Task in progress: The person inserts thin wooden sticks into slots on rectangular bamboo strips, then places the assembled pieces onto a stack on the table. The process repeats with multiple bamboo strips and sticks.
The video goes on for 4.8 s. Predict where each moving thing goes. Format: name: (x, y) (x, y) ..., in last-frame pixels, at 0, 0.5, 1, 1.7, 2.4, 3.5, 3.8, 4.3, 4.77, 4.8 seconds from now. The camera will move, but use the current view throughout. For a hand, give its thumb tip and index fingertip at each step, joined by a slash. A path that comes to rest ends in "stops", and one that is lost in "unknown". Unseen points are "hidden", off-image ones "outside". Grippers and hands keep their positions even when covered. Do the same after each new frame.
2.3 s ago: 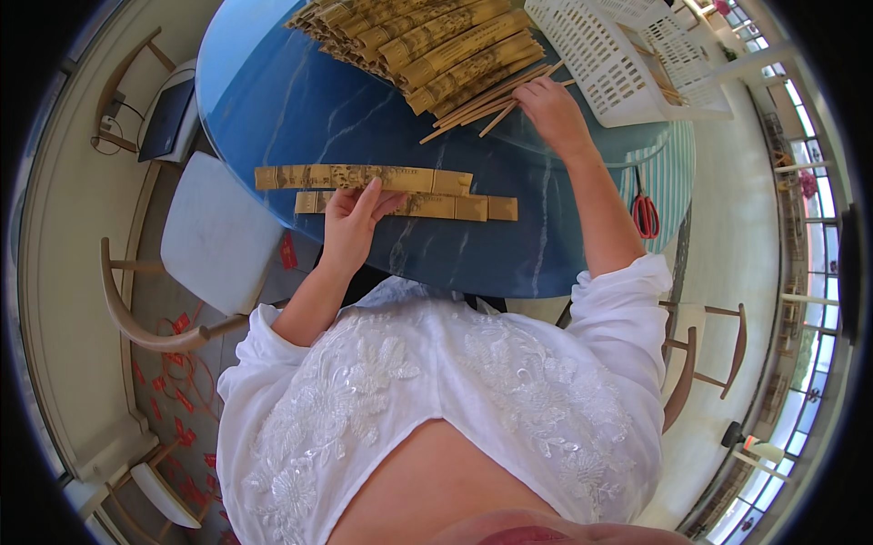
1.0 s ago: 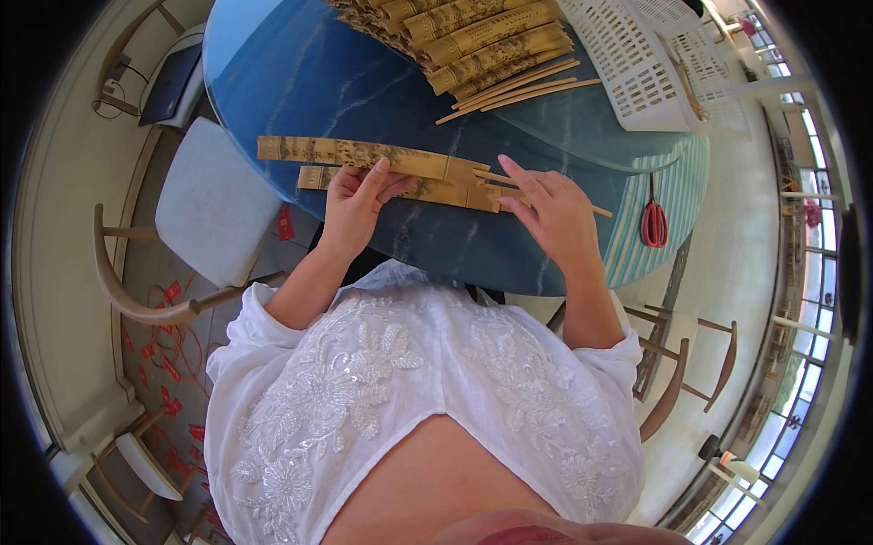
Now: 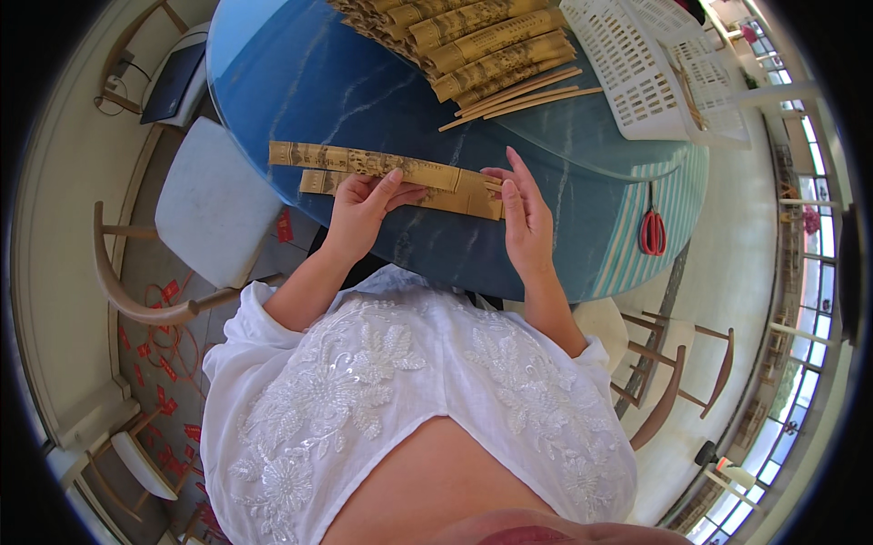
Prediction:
printed tan chopstick sleeve: (385, 166) (395, 166) (395, 167) (470, 160) outside hidden hidden hidden hidden hidden
thin wooden stick: (507, 104) (507, 104) (507, 104) (507, 104) (507, 104) (510, 104) (544, 142) (570, 165) (572, 172) (572, 172)
left hand: (390, 171)/(406, 171) (400, 173)/(417, 170) (402, 175)/(421, 175) (344, 172)/(359, 170) outside/(362, 1) (435, 135)/(428, 136) (442, 170)/(440, 165) (460, 220)/(469, 199) (470, 216)/(480, 201) (470, 216)/(479, 202)
right hand: (504, 183)/(504, 152) (514, 212)/(494, 199) (501, 209)/(487, 199) (581, 156)/(569, 152) (590, 140)/(567, 133) (570, 142)/(552, 137) (569, 141)/(546, 131) (632, 148)/(612, 156) stops

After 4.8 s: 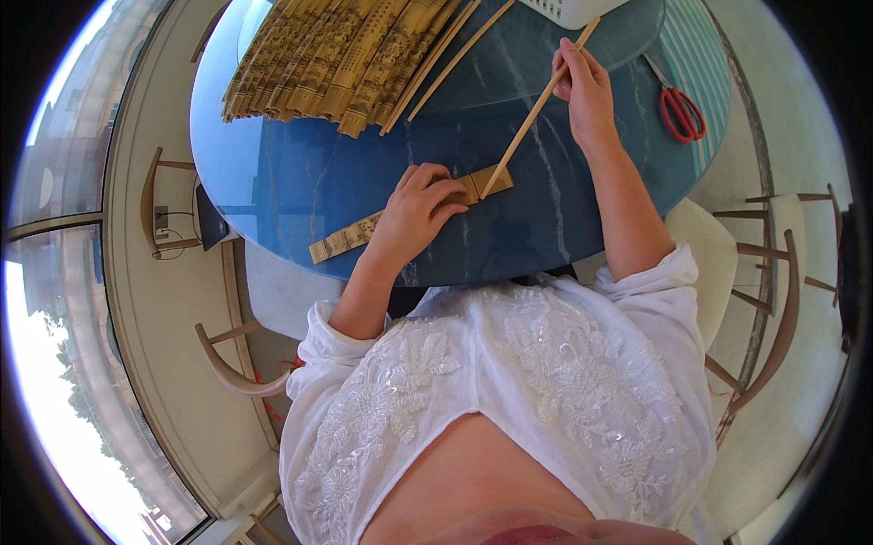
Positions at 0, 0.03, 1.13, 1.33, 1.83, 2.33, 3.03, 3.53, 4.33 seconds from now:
printed tan chopstick sleeve: (396, 221) (396, 221) (390, 223) (388, 226) (397, 200) (393, 199) (393, 196) (396, 205) (374, 230)
thin wooden stick: (540, 104) (540, 104) (520, 98) (513, 100) (498, 101) (477, 112) (431, 166) hidden hidden
left hand: (461, 209)/(461, 191) (461, 208)/(461, 191) (447, 187)/(439, 180) (447, 183)/(441, 176) (423, 163)/(424, 162) (413, 166)/(412, 171) (416, 168)/(416, 173) (432, 180)/(430, 181) (404, 199)/(403, 201)
right hand: (567, 40)/(553, 68) (566, 41)/(553, 68) (551, 45)/(541, 71) (537, 52)/(527, 77) (513, 74)/(497, 93) (528, 56)/(518, 55) (485, 122)/(474, 123) (471, 164)/(462, 157) (513, 37)/(484, 26)

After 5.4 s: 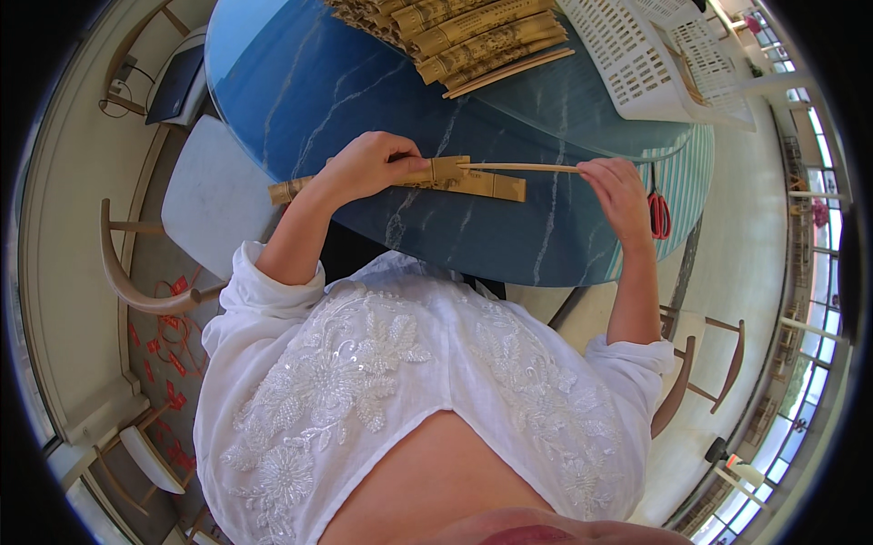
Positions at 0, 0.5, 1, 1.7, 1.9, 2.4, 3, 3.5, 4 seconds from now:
printed tan chopstick sleeve: (371, 177) (373, 179) (374, 178) (386, 189) (389, 192) (389, 189) (436, 172) (444, 147) outside
thin wooden stick: (525, 166) (454, 167) (505, 174) hidden hidden hidden hidden hidden hidden
left hand: (423, 165)/(417, 166) (427, 167)/(423, 166) (429, 168)/(425, 173) (443, 189)/(438, 192) (445, 188)/(440, 191) (444, 187)/(440, 189) (376, 158)/(380, 148) (331, 149)/(337, 147) (390, 22)/(389, 25)
right hand: (584, 178)/(584, 164) (508, 178)/(504, 162) (569, 185)/(566, 174) (483, 197)/(474, 185) (492, 195)/(475, 187) (492, 196)/(477, 192) (540, 176)/(526, 169) (571, 164)/(552, 154) (573, 159)/(552, 156)

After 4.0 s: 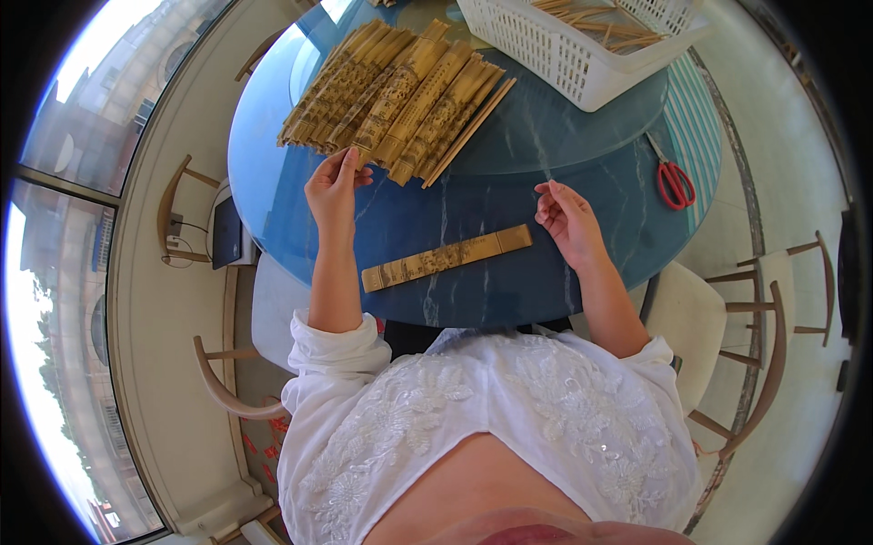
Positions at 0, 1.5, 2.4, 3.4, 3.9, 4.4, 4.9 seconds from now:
thin wooden stick: (471, 131) (472, 130) (520, 213) (616, 223) (610, 237) (610, 243) (601, 245)
thin wooden stick: (467, 129) (468, 128) (517, 208) (615, 201) (607, 217) (608, 222) (600, 225)
left hand: (351, 147)/(354, 148) (471, 156)/(461, 144) (482, 226)/(490, 209) (441, 272)/(436, 246) (423, 270)/(421, 250) (505, 261)/(510, 247) (509, 256)/(507, 248)
right hand: (556, 181)/(538, 189) (559, 179)/(544, 188) (565, 179)/(543, 177) (686, 216)/(668, 215) (674, 216)/(656, 218) (673, 222)/(654, 224) (662, 224)/(647, 226)

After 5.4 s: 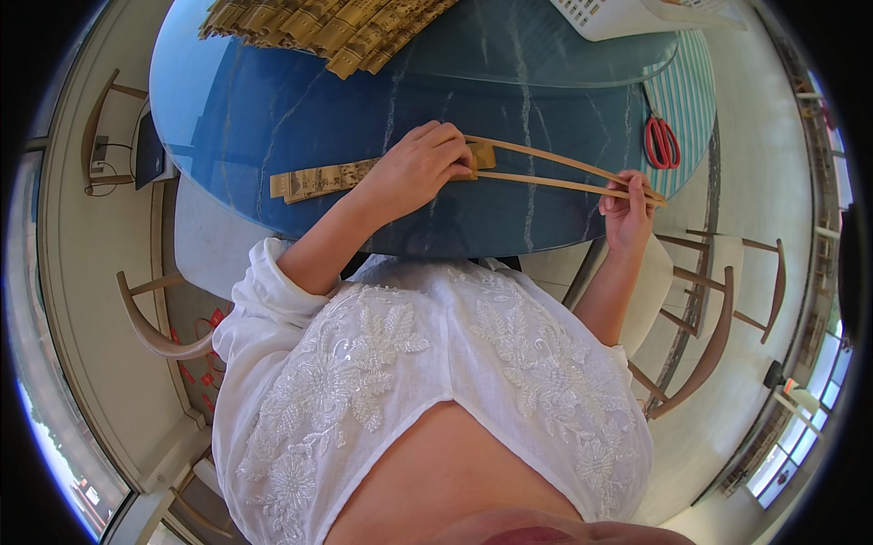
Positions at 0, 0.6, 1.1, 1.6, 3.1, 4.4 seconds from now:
printed tan chopstick sleeve: (372, 173) (371, 180) (353, 171) (331, 180) (328, 175) (291, 176)
thin wooden stick: (570, 184) (532, 182) (511, 180) (444, 181) hidden hidden
thin wooden stick: (567, 161) (520, 134) (508, 122) (437, 129) (477, 125) (547, 168)
left hand: (467, 171)/(462, 164) (469, 186)/(469, 174) (375, 175)/(405, 180) (373, 183)/(400, 188) (369, 189)/(396, 192) (310, 179)/(333, 179)
right hand: (639, 179)/(621, 175) (593, 170)/(568, 164) (591, 179)/(569, 166) (525, 179)/(504, 161) (467, 223)/(481, 173) (672, 204)/(638, 187)

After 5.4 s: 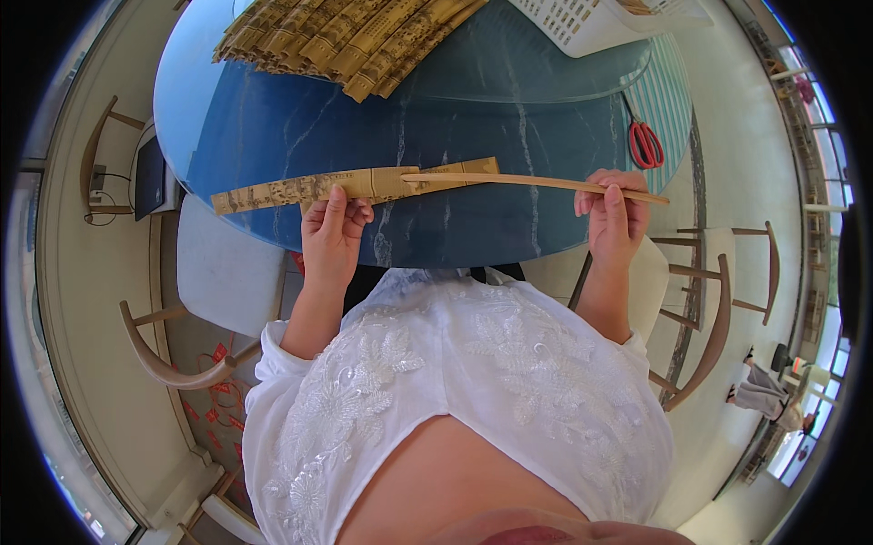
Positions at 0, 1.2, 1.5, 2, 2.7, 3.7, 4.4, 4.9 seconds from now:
printed tan chopstick sleeve: (316, 188) (341, 193) (359, 195) (354, 190) (357, 192) (419, 106) outside outside
thin wooden stick: (537, 181) (402, 190) hidden hidden hidden hidden hidden hidden
left hand: (328, 190)/(347, 195) (369, 193)/(391, 202) (388, 199)/(409, 204) (382, 198)/(403, 205) (394, 201)/(413, 206) (321, 178)/(329, 172) (282, 40)/(283, 42) (295, 42)/(270, 41)
right hand: (610, 188)/(603, 184) (501, 187)/(482, 172) (473, 192)/(454, 177) (469, 200)/(449, 184) (473, 209)/(456, 192) (560, 145)/(544, 133) (542, 152)/(529, 142) (545, 151)/(531, 144)

